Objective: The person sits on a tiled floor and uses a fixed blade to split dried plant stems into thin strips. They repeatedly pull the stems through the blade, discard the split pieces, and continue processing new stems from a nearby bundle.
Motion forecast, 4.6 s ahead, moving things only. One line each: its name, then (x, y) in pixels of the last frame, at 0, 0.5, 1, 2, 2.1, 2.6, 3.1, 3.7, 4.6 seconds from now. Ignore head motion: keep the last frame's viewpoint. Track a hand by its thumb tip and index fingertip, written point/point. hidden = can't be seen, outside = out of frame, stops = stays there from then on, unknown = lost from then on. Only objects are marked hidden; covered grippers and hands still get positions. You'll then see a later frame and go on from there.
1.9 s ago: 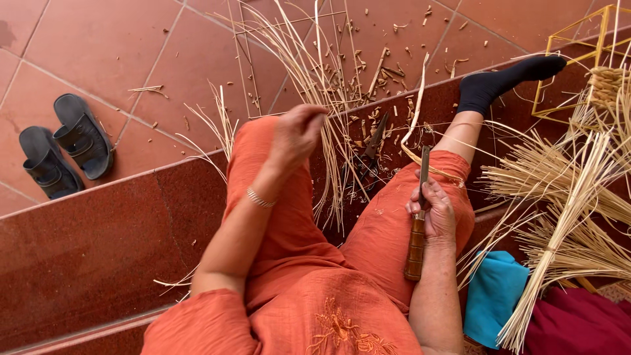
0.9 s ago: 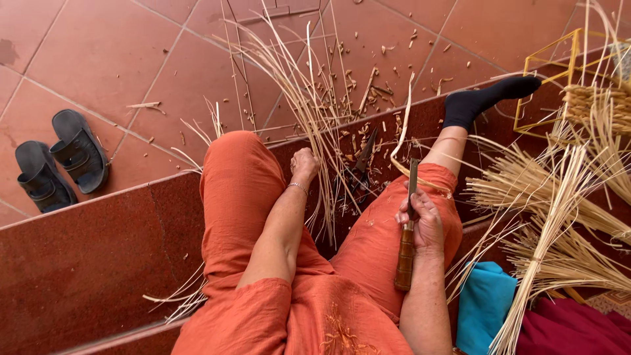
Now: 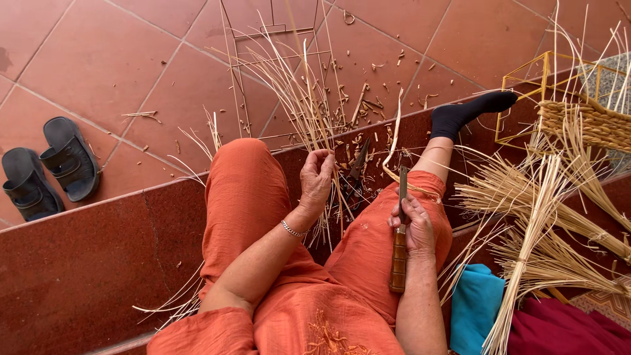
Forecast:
wooden-handled knife: (400, 230) (403, 260) (467, 266) (389, 267) (380, 269) (394, 267) (366, 269) (375, 258) (379, 256)
thin dried plant strip: (307, 106) (466, 98) (495, 236) (474, 234) (469, 229) (463, 222) (462, 211) (446, 195) (431, 201)
left hand: (335, 147)/(336, 146) (379, 190)/(382, 188) (377, 255)/(378, 255) (352, 233)/(353, 228) (352, 233)/(354, 229) (344, 233)/(346, 234) (351, 234)/(354, 232) (316, 240)/(320, 244) (305, 238)/(311, 239)
right hand: (404, 194)/(396, 183) (416, 234)/(409, 200) (491, 244)/(499, 228) (391, 242)/(387, 227) (380, 244)/(376, 228) (398, 239)/(396, 233) (366, 241)/(363, 229) (374, 228)/(372, 223) (379, 229)/(376, 220)

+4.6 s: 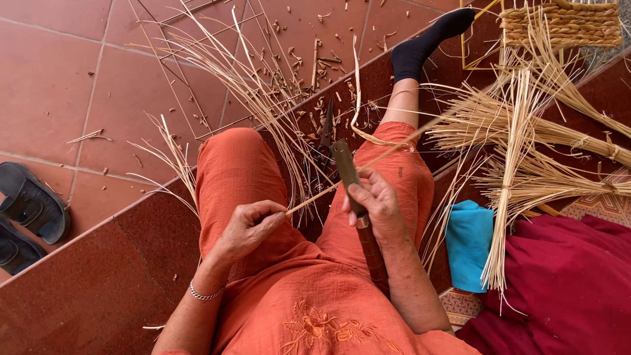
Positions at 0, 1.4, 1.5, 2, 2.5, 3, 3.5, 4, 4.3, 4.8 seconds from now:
wooden-handled knife: (360, 215) (357, 214) (353, 214) (349, 217) (350, 218) (349, 216) (377, 201) (394, 202) (357, 217) (350, 220)
thin dried plant strip: (399, 145) (392, 150) (412, 141) (435, 121) (437, 126) (438, 143) (454, 149) (448, 161) (424, 160) (381, 166)
left hand: (282, 216)/(290, 216) (279, 206)/(277, 196) (296, 197)/(291, 188) (305, 185)/(301, 185) (303, 184)/(298, 187) (279, 171)/(281, 172) (260, 161)/(262, 165) (322, 208)/(324, 200) (328, 189)/(328, 176) (326, 194)/(323, 190)
right hand: (353, 188)/(349, 179) (355, 185)/(351, 169) (350, 188)/(347, 172) (345, 191)/(340, 174) (345, 192)/(340, 173) (344, 189)/(339, 172) (375, 172)/(375, 161) (397, 173)/(397, 159) (355, 190)/(352, 176) (345, 194)/(341, 185)

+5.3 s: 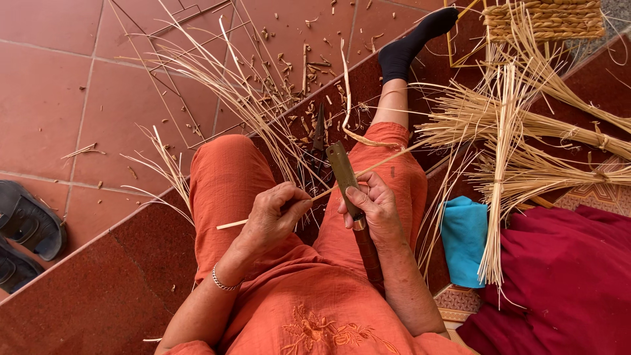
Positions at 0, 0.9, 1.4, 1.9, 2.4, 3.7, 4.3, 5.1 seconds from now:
wooden-handled knife: (357, 217) (368, 207) (341, 225) (367, 210) (370, 209) (366, 214) (360, 223) (343, 227)
thin dried plant strip: (370, 169) (336, 185) (322, 196) (317, 198) (306, 202) (244, 244) (232, 250) (251, 238)
left hand: (311, 203)/(308, 203) (285, 210)/(285, 203) (314, 205)/(313, 201) (296, 214)/(296, 213) (281, 221)/(282, 219) (302, 217)/(304, 215) (300, 210)/(301, 204) (309, 212)/(312, 202)
right hand: (351, 189)/(350, 183) (363, 180)/(364, 175) (333, 198)/(331, 192) (359, 183)/(360, 181) (367, 179)/(366, 176) (361, 186)/(359, 181) (355, 196)/(349, 176) (336, 199)/(331, 195)

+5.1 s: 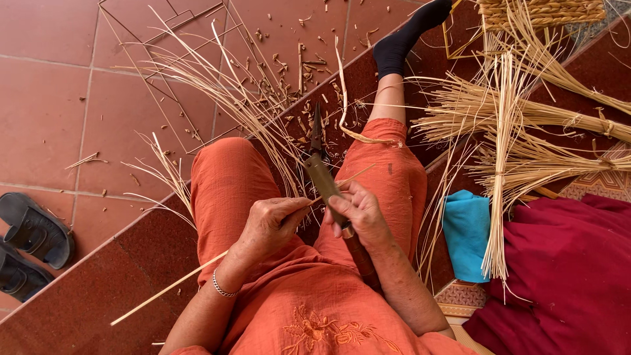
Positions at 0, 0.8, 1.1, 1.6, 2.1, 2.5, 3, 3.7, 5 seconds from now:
wooden-handled knife: (343, 224) (380, 205) (368, 216) (365, 213) (350, 215) (356, 222) (348, 221) (363, 214) (343, 228)
thin dried plant strip: (251, 239) (246, 243) (237, 246) (205, 204) (172, 148) (307, 125) (397, 137) (413, 143) (445, 139)
left hand: (308, 211)/(311, 200) (293, 218)/(297, 209) (292, 213)/(294, 205) (321, 217)/(320, 201) (290, 167)/(300, 164) (313, 185)/(321, 181) (322, 196)/(327, 190) (313, 205)/(317, 205) (289, 214)/(296, 213)
right hand: (335, 196)/(330, 193) (376, 174)/(375, 172) (363, 186)/(356, 169) (362, 180)/(357, 163) (343, 186)/(335, 171) (349, 194)/(338, 171) (337, 194)/(334, 182) (357, 186)/(356, 184) (331, 203)/(325, 193)

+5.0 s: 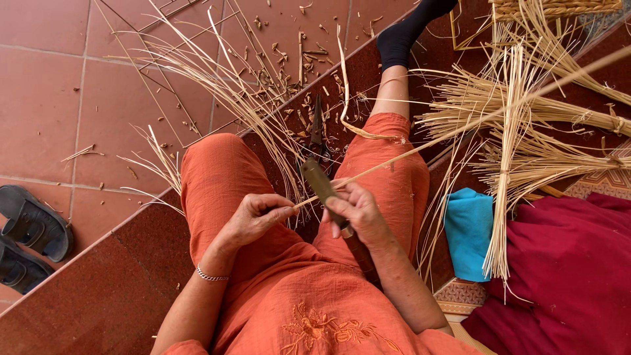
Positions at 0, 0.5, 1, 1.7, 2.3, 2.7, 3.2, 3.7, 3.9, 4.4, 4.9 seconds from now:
wooden-handled knife: (343, 225) (361, 213) (391, 197) (340, 225) (369, 202) (350, 208) (341, 219) (368, 204) (361, 209) (356, 212) (358, 207)
thin dried plant strip: (449, 135) (413, 139) (403, 155) (407, 141) (370, 165) (380, 149) (362, 155) (324, 194) (326, 187) (312, 201) (288, 214)
left hand: (289, 210)/(296, 209) (289, 214)/(296, 213) (269, 224)/(276, 220) (278, 218)/(286, 216) (244, 227)/(249, 224) (289, 211)/(288, 200) (311, 207)/(311, 204) (284, 220)/(284, 218) (290, 215)/(290, 212) (275, 227)/(278, 222) (291, 218)/(291, 211)
right hand: (332, 199)/(325, 189) (353, 184)/(352, 181) (390, 167)/(390, 164) (329, 200)/(325, 194) (367, 174)/(369, 170) (345, 180)/(346, 172) (331, 194)/(330, 189) (363, 175)/(365, 172) (354, 182)/(351, 175) stops

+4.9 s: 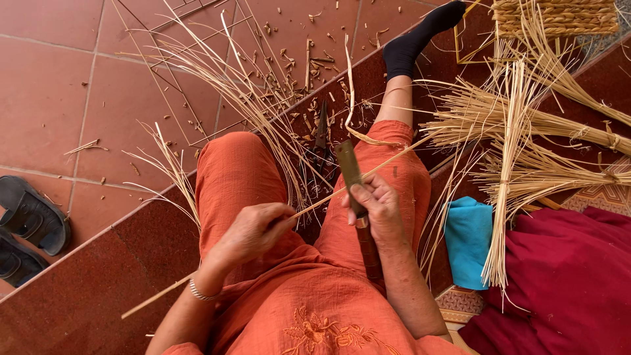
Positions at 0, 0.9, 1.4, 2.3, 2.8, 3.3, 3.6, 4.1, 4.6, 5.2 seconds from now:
wooden-handled knife: (361, 214) (374, 212) (406, 202) (359, 221) (374, 213) (390, 208) (346, 230) (368, 224) (367, 211) (377, 197)
thin dried plant strip: (291, 218) (256, 239) (240, 241) (278, 235) (268, 240) (256, 235) (278, 232) (279, 233) (277, 229) (144, 216)
left hand: (294, 222)/(295, 215) (283, 230)/(285, 227) (271, 222)/(276, 219) (291, 229)/(295, 223) (280, 236)/(285, 230) (267, 227)/(272, 223) (294, 223)/(298, 220) (288, 228)/(295, 233) (286, 220)/(294, 220) (149, 190)/(147, 189)
right hand: (356, 186)/(355, 187) (374, 183)/(372, 183) (414, 175)/(407, 172) (353, 193)/(349, 192) (373, 184)/(371, 185) (394, 179)/(386, 171) (336, 204)/(326, 184) (370, 195)/(352, 167) (369, 183)/(364, 160) (371, 147)/(357, 137)

